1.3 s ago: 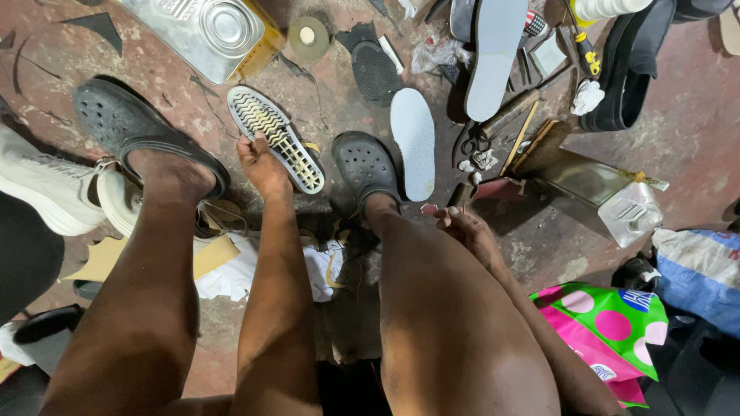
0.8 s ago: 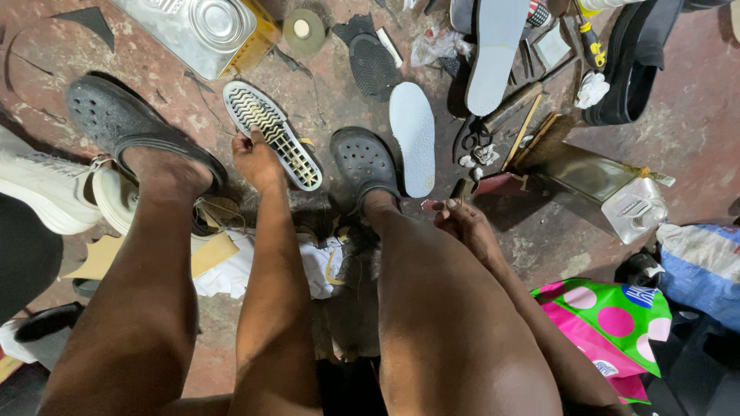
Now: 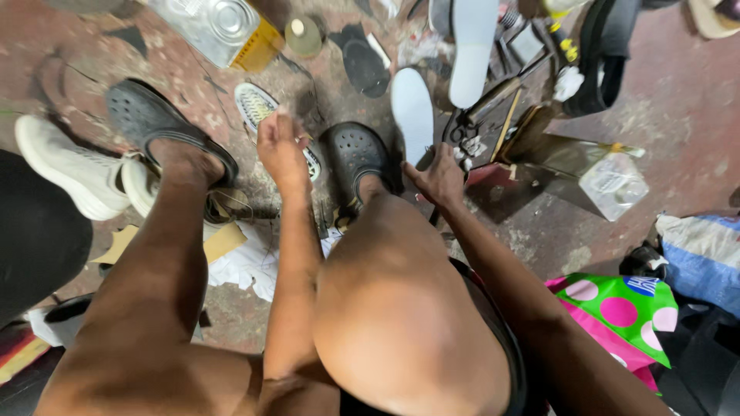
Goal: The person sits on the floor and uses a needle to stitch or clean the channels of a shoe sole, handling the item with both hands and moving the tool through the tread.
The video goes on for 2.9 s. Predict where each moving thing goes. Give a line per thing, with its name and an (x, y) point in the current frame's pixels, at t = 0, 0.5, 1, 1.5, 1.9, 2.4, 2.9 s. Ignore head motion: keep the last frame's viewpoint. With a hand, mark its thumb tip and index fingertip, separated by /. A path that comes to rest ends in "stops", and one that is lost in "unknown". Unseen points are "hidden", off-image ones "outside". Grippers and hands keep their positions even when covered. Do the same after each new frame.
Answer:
pale blue textured insole: (413, 116) (333, 102) (12, 277) (50, 263) outside (30, 308) (45, 310)
thin needle-like tool: hidden (491, 191) (352, 273) (326, 252) (324, 259) (327, 256) (315, 249)
left hand: (279, 113)/(286, 117) (374, 275)/(309, 182) (107, 351)/(131, 292) (131, 323)/(149, 273) (148, 343)/(147, 287) (174, 373)/(170, 328) (166, 388)/(160, 331)
right hand: (403, 162)/(435, 146) (413, 252)/(496, 169) (337, 300)/(306, 265) (318, 276)/(294, 255) (311, 284)/(291, 260) (317, 280)/(296, 252) (314, 270)/(298, 248)

